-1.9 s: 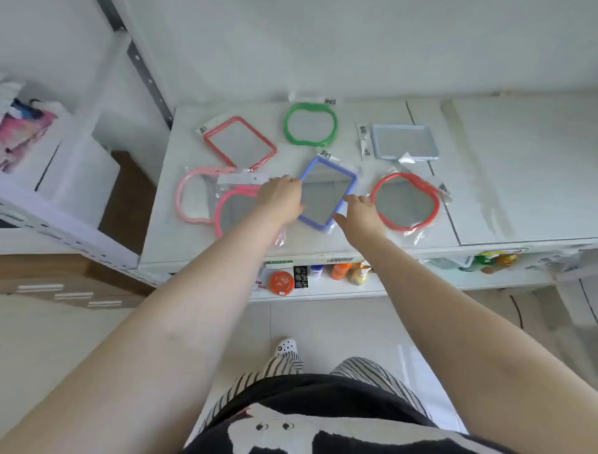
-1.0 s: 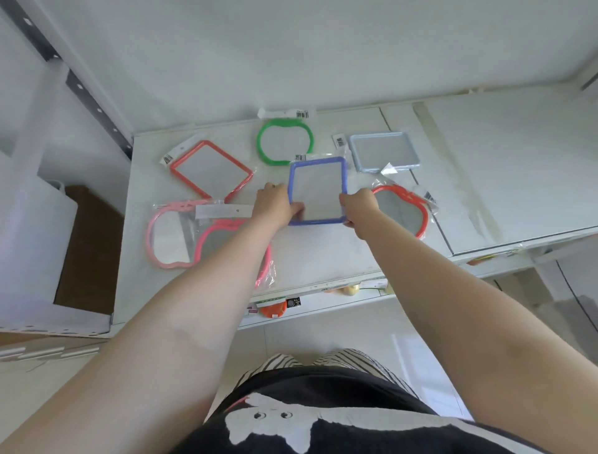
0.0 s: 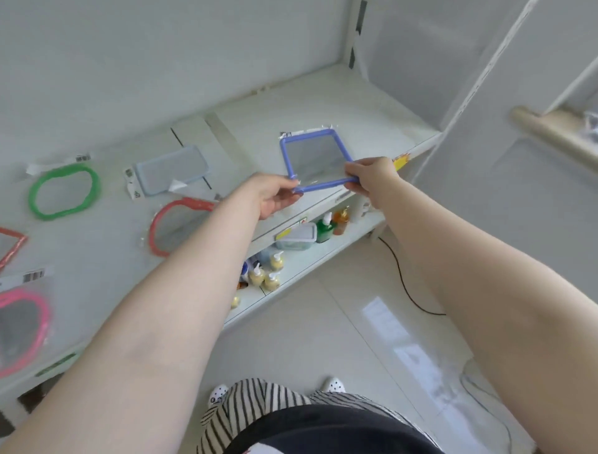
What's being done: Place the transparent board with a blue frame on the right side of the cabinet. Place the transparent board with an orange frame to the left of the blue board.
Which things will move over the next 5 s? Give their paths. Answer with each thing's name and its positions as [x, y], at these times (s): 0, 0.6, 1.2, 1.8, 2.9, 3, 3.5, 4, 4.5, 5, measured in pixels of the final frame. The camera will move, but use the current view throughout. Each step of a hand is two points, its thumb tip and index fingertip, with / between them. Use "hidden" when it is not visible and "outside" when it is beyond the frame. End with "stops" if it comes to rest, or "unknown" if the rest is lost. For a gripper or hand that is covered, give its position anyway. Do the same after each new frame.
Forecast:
blue-framed rectangular mirror: [317, 160] [392, 120] [413, 83] [377, 71] [348, 85] stops
left hand: [296, 186]/[296, 183] [374, 141]/[371, 141] [402, 103]/[405, 95] [377, 79]/[365, 79] [351, 97]/[340, 96] [351, 96]/[338, 96] [365, 88]/[349, 87] [335, 154]/[317, 147] [258, 274]/[235, 258] [161, 275]/[137, 261]
right hand: [344, 164]/[348, 165] [422, 134]/[423, 131] [441, 87]/[443, 86] [401, 74]/[409, 67] [371, 88]/[370, 88] [371, 86]/[371, 90] [377, 82]/[373, 78] [349, 133]/[337, 125] [285, 229]/[266, 218] [189, 227]/[169, 217]

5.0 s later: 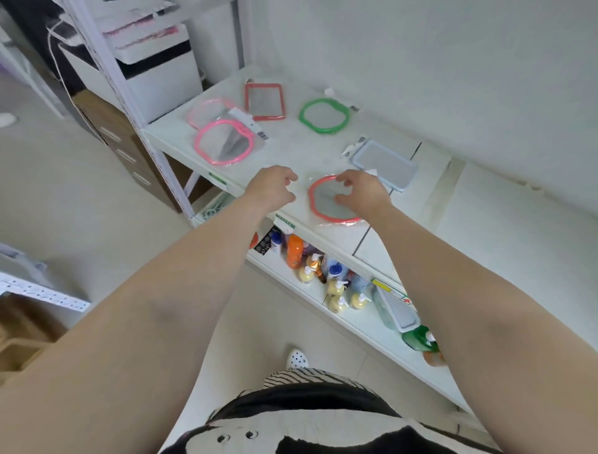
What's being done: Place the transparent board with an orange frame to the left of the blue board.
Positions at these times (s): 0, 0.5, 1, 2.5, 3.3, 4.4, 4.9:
orange-framed rectangular mirror: [264, 101] [264, 101] [264, 101] [272, 71] [282, 164] [516, 332] outside
left hand: [291, 197]/[294, 177] [258, 145]/[261, 130] [222, 99]/[230, 92] [257, 81]/[248, 78] [257, 167]/[258, 161] [466, 323]/[473, 318] [558, 319]/[563, 310]
right hand: [337, 195]/[338, 178] [296, 144]/[298, 132] [259, 109]/[267, 100] [283, 81]/[283, 79] [286, 203]/[284, 194] [519, 386]/[527, 383] outside

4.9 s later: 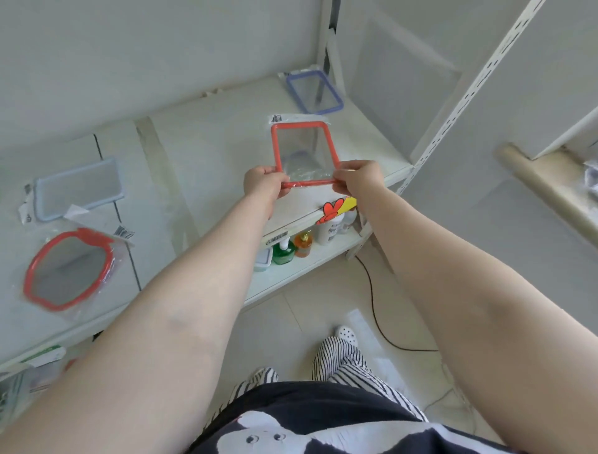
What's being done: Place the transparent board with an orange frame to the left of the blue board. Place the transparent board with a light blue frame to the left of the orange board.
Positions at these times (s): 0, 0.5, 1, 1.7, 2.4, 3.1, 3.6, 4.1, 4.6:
orange-framed rectangular mirror: [306, 153] [296, 121] [281, 98] [277, 109] stops
left hand: [284, 180]/[281, 171] [286, 148]/[284, 141] [272, 116]/[265, 115] [272, 127]/[256, 123] [294, 123]/[262, 108] [286, 120]/[268, 108] [234, 186]/[217, 168] [122, 337]/[105, 311] [40, 359]/[31, 326]
right hand: [338, 176]/[337, 169] [329, 133]/[326, 126] [309, 104]/[306, 101] [310, 107]/[308, 104] [313, 110]/[325, 98] [312, 106]/[314, 96] [265, 165]/[252, 154] [178, 290]/[161, 276] [102, 299]/[89, 281]

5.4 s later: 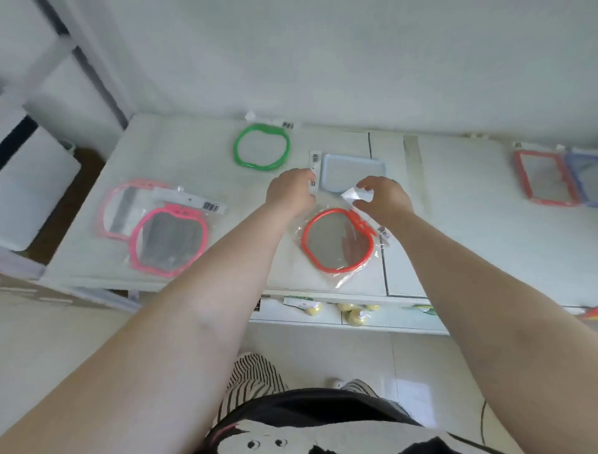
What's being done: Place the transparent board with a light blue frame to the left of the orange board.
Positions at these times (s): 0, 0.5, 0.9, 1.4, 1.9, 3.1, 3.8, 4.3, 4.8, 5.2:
light blue-framed rectangular mirror: [352, 174] [352, 174] [356, 176] [359, 166] [336, 184] [535, 419] outside outside [545, 198] [510, 169]
left hand: [307, 195]/[312, 175] [313, 193]/[308, 183] [333, 184]/[318, 180] [331, 175]/[327, 166] [300, 175]/[304, 159] [502, 448]/[491, 416] outside/[594, 338] outside/[590, 256] [549, 231]/[522, 215] [502, 190]/[486, 180]
right hand: [356, 200]/[359, 185] [371, 202]/[383, 195] [378, 193]/[391, 191] [381, 186]/[383, 194] [371, 188]/[370, 188] outside outside outside [596, 225]/[588, 219] [549, 192]/[544, 186]

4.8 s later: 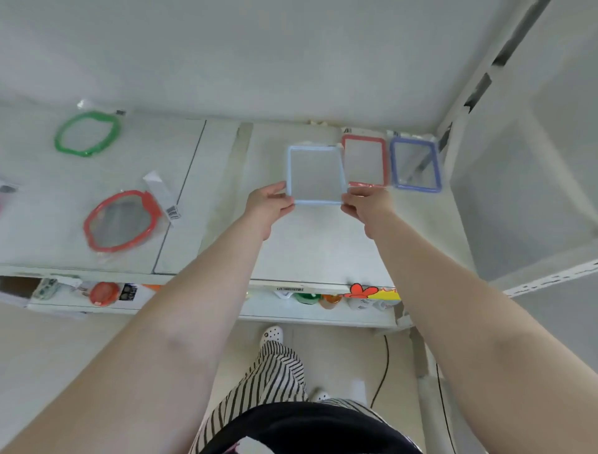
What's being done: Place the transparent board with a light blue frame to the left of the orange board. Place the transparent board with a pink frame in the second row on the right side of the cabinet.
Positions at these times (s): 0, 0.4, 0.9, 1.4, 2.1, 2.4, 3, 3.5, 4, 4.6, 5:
light blue-framed rectangular mirror: [316, 174] [311, 149] [312, 158] [311, 160] [313, 158] stops
left hand: [293, 204]/[285, 190] [287, 168]/[281, 160] [290, 171]/[285, 165] [310, 181]/[289, 157] [312, 179]/[290, 155] [311, 173]/[290, 151] [251, 225]/[243, 201] [112, 280]/[113, 250] outside outside outside
right hand: [341, 198]/[344, 192] [329, 169]/[332, 164] [336, 174]/[339, 169] [344, 174]/[361, 167] [346, 175]/[358, 175] [345, 170]/[362, 162] [290, 220]/[292, 207] [166, 258]/[170, 238] [2, 287]/[13, 261] outside outside

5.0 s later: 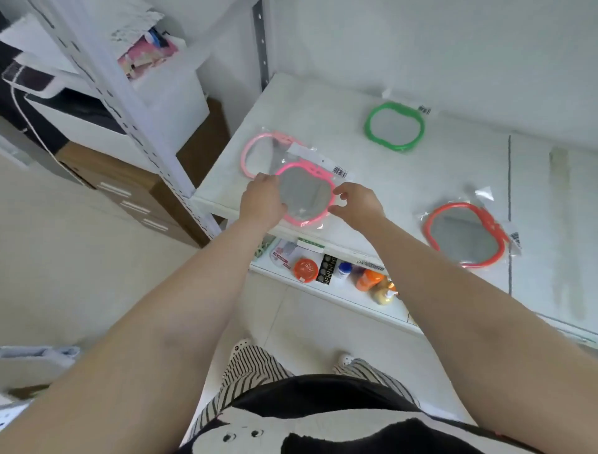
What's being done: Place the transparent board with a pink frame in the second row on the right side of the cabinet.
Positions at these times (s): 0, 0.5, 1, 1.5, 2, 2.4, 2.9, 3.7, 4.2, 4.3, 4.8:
bright pink apple-shaped mirror: [303, 193] [303, 193] [303, 193] [310, 194] [343, 185] [349, 205] [422, 263] outside outside outside outside
left hand: [280, 204]/[277, 185] [266, 204]/[265, 195] [276, 198]/[270, 186] [280, 196]/[283, 189] [309, 186]/[313, 176] [307, 207]/[311, 192] [381, 257]/[386, 242] outside outside outside outside
right hand: [330, 206]/[334, 190] [317, 226]/[331, 216] [311, 218]/[327, 219] [319, 213]/[329, 219] [357, 222]/[359, 221] [355, 250]/[351, 252] [430, 312]/[426, 318] outside outside outside outside

